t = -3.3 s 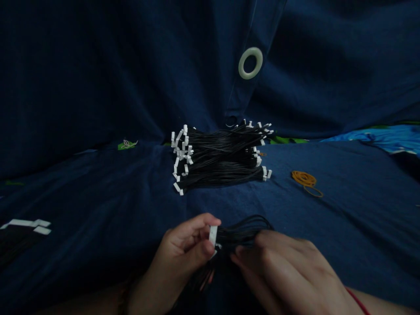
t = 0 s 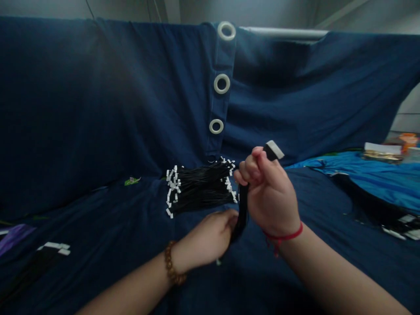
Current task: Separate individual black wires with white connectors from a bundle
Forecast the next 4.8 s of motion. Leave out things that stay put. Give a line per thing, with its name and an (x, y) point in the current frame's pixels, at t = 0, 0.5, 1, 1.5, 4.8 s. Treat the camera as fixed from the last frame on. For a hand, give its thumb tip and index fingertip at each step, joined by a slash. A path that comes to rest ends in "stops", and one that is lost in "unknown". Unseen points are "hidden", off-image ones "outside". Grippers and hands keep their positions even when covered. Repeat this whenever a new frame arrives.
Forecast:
black wire harness with white connectors: (243, 203) (244, 182) (204, 162) hidden hidden
left hand: (239, 211)/(250, 227) (232, 197)/(231, 210) (203, 159)/(196, 152) (90, 210)/(85, 213) (198, 266)/(210, 287)
right hand: (260, 153)/(258, 157) (251, 153)/(254, 180) (190, 226)/(186, 227) (189, 235)/(188, 238) (191, 247)/(184, 245)

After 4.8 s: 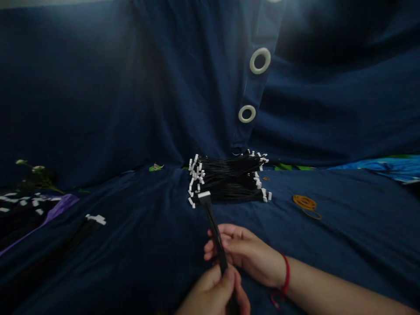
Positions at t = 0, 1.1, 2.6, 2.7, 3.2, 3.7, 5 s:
black wire harness with white connectors: (221, 254) (233, 234) (239, 231) (235, 233) (232, 240) (232, 240) (241, 232)
left hand: (226, 264)/(239, 291) (223, 247)/(228, 249) (213, 248)/(206, 245) (210, 245)/(211, 243) (188, 213)/(184, 244) (193, 229)/(177, 259) unknown
right hand: (221, 242)/(211, 238) (236, 214)/(231, 211) (237, 244)/(236, 251) (235, 256)/(233, 264) (236, 275)/(236, 284) (235, 277)/(237, 288) (231, 258)/(228, 267)

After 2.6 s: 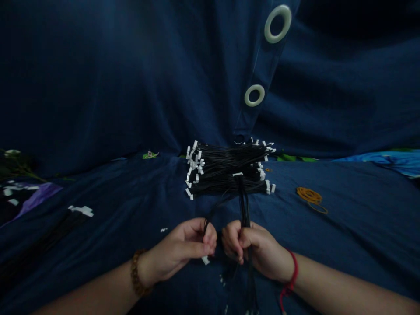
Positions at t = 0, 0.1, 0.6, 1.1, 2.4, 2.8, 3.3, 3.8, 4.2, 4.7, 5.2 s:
black wire harness with white connectors: (245, 229) (240, 232) (236, 240) (237, 239) (246, 230) (250, 231) (198, 139) (235, 187) (250, 197) (236, 184) (268, 140)
left hand: (215, 251)/(207, 245) (211, 247)/(212, 244) (185, 209)/(181, 243) (192, 229)/(173, 261) unknown
right hand: (241, 243)/(240, 251) (238, 257)/(236, 265) (240, 278)/(241, 289) (239, 280)/(242, 293) (235, 259)/(231, 268) (232, 244)/(229, 253) (233, 115)/(230, 135) (240, 114)/(253, 111) (238, 117)/(236, 109) (225, 117)/(228, 111) (328, 33)/(331, 31)

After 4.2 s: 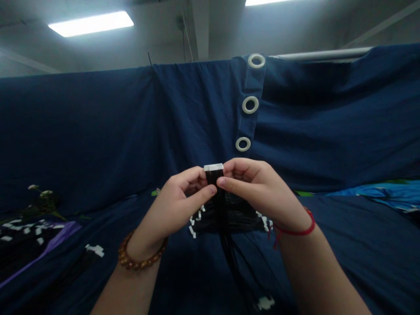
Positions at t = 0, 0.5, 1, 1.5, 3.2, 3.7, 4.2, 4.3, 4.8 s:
black wire harness with white connectors: (226, 232) (224, 223) (244, 190) (250, 179) (271, 157) (265, 163) (229, 191) (223, 212) (233, 202)
left hand: (217, 188)/(218, 187) (213, 193)/(217, 184) (211, 214)/(218, 206) (200, 209)/(205, 209) (195, 173)/(193, 157) (183, 163)/(200, 164) (124, 192)/(137, 239) (156, 204)/(184, 250) (224, 230)/(245, 225)
right hand: (217, 187)/(217, 181) (213, 180)/(215, 175) (252, 152)/(251, 152) (267, 142)/(265, 140) (329, 143)/(320, 149) (302, 144)/(300, 146) (263, 144)/(260, 149) (254, 145)/(251, 150) (266, 146)/(267, 145)

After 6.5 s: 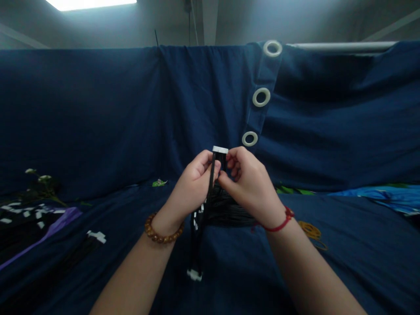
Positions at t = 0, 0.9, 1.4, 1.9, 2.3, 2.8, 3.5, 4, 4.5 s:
black wire harness with white connectors: (205, 210) (210, 203) (196, 182) (193, 185) (180, 178) (185, 165) (190, 186) (215, 205) (212, 214)
left hand: (225, 162)/(220, 168) (212, 158)/(211, 160) (189, 145)/(190, 148) (161, 131)/(170, 144) (132, 126)/(140, 140) (154, 138)/(155, 145) (176, 146)/(175, 157) (224, 177)/(225, 184) (226, 182)/(227, 193)
right hand: (224, 173)/(223, 162) (218, 170)/(218, 172) (217, 180)/(223, 191) (229, 187)/(221, 184) (220, 190)/(209, 188) (261, 162)/(238, 160) (266, 148)/(260, 139) (229, 169)/(225, 160) (225, 175)/(221, 170)

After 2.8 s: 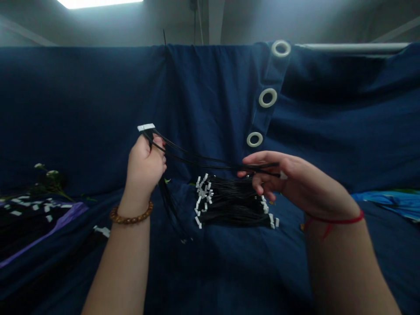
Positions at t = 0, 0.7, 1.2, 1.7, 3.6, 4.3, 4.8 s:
black wire harness with white connectors: (194, 164) (199, 185) (223, 204) (220, 213) (229, 296) (254, 306) (236, 297)
left hand: (163, 137)/(163, 143) (185, 144)/(184, 155) (233, 177)/(233, 184) (235, 182)/(235, 193) unknown
right hand: (272, 163)/(247, 161) (277, 149)/(271, 140) (238, 169)/(234, 160) (234, 175)/(230, 170) (217, 257)/(223, 261) (219, 261)/(222, 261) (220, 276)/(225, 273)

